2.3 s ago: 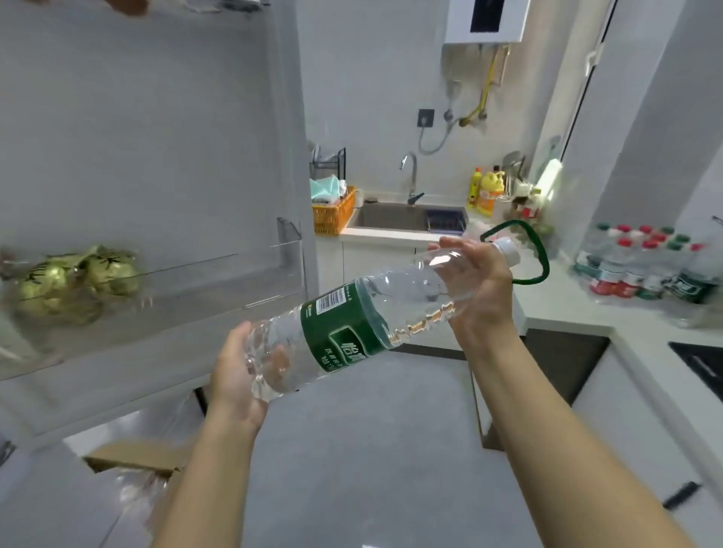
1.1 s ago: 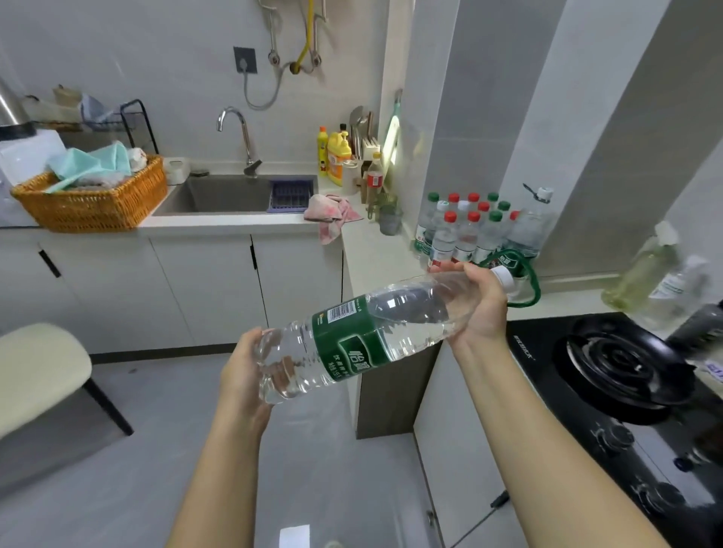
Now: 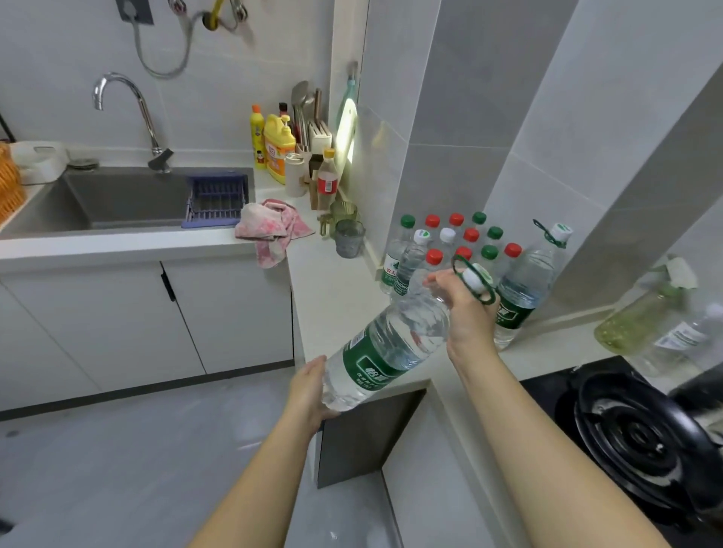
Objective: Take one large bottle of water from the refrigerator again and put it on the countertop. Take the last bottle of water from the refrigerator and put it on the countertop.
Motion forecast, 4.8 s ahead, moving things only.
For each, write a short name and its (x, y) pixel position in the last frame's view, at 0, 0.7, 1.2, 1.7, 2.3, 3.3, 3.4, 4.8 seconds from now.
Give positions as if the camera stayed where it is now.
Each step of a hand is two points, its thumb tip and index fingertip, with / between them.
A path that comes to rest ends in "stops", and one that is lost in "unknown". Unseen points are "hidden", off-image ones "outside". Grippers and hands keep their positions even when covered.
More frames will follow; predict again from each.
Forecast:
large green-label water bottle: (392, 342) (416, 334) (466, 330) (470, 319) (467, 314) (456, 311) stops
left hand: (332, 360)/(332, 360) (411, 375)/(398, 351) (460, 365)/(440, 338) (450, 344)/(441, 327) (455, 343)/(442, 327) (437, 339)/(397, 309) (436, 339)/(399, 310) outside
right hand: (430, 274)/(436, 274) (424, 265)/(431, 263) (480, 255)/(489, 249) (487, 243)/(493, 239) (491, 253)/(505, 236) (473, 327)/(529, 315) (473, 329)/(528, 316) outside

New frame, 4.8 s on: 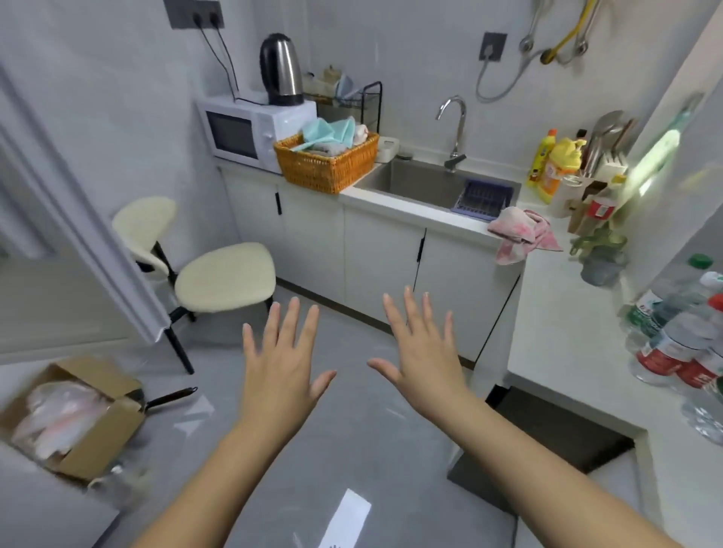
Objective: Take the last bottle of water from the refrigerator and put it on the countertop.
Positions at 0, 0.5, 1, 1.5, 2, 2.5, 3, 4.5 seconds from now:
left hand: (327, 381)/(308, 313) outside outside outside outside outside outside outside
right hand: (366, 354)/(391, 289) (28, 443)/(30, 345) outside outside outside outside outside unknown

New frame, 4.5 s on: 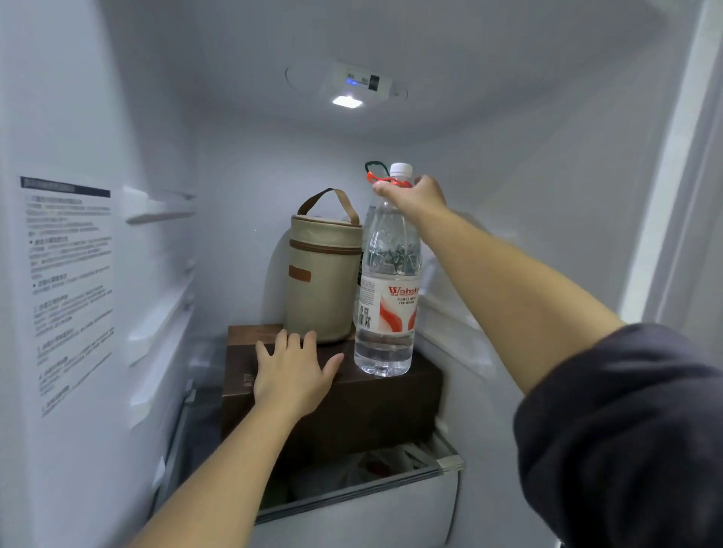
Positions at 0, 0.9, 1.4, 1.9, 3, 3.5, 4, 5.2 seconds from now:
large red-and-white-label water bottle: (390, 275) (410, 275) (437, 285) (461, 324) hidden hidden hidden hidden
left hand: (339, 348)/(312, 327) (420, 351)/(384, 294) (431, 370)/(399, 305) (364, 347)/(399, 344) unknown
right hand: (372, 185)/(405, 183) (418, 187)/(427, 184) (488, 179)/(483, 170) (584, 180)/(598, 176) unknown

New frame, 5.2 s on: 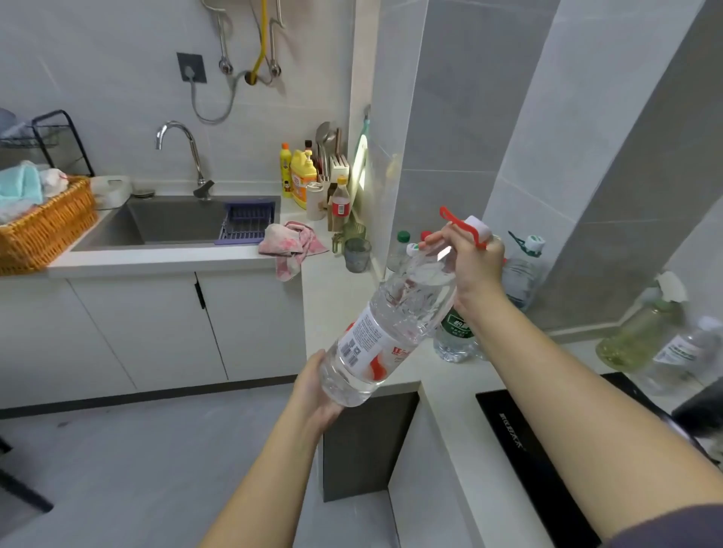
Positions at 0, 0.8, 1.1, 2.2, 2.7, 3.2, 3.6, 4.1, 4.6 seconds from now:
large red-and-white-label water bottle: (395, 316) (441, 337) (441, 338) (434, 324) (426, 314) (426, 314) (426, 314) hidden hidden
left hand: (332, 353)/(358, 352) (421, 351)/(406, 346) (426, 353)/(408, 340) (423, 354)/(387, 314) (384, 368)/(356, 305) (250, 450)/(196, 388) outside unknown
right hand: (439, 234)/(431, 237) (429, 260)/(432, 258) (430, 258)/(435, 259) (426, 277)/(462, 255) (425, 347)/(447, 306) (295, 398)/(305, 332) outside/(15, 456) unknown

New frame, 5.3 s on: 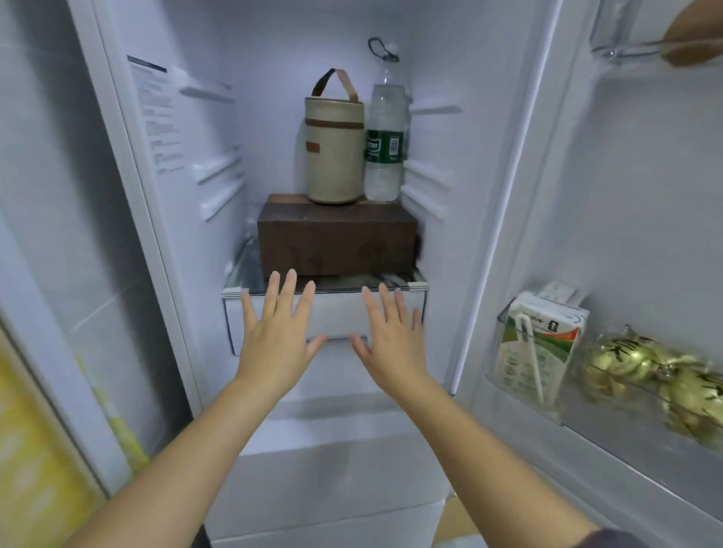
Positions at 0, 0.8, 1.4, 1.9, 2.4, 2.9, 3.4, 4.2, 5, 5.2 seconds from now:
large green-label water bottle: (385, 130) (385, 130) (385, 133) (386, 135) (376, 140) (373, 140) (372, 135) (380, 141) (359, 206) (363, 239)
left hand: (320, 343)/(302, 291) (321, 196)/(307, 186) (324, 199)/(313, 187) (325, 200)/(315, 186) (323, 199)/(313, 188) (325, 199)/(312, 186) (331, 170)/(335, 181) (313, 171)/(320, 182) (289, 228)/(314, 224) (295, 272)/(307, 278)
right hand: (353, 328)/(369, 284) (366, 230)/(362, 213) (369, 137)/(399, 123) (366, 137)/(401, 119) (354, 145)/(387, 126) (347, 56)/(368, 61) (351, 51)/(362, 47) (410, 35)/(406, 38) (400, 100)/(391, 101) (385, 139)/(381, 140)

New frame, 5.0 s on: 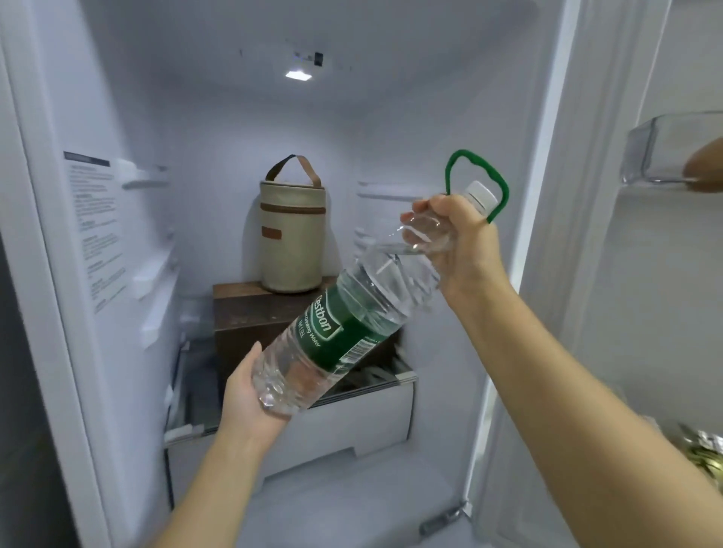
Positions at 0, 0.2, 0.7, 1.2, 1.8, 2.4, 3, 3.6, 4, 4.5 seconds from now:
large green-label water bottle: (359, 311) (383, 358) (527, 508) (639, 547) outside hidden hidden hidden hidden hidden
left hand: (271, 344)/(304, 336) (276, 398)/(293, 402) outside outside outside unknown
right hand: (423, 207)/(419, 209) (415, 249)/(409, 250) (561, 342)/(553, 347) outside outside unknown

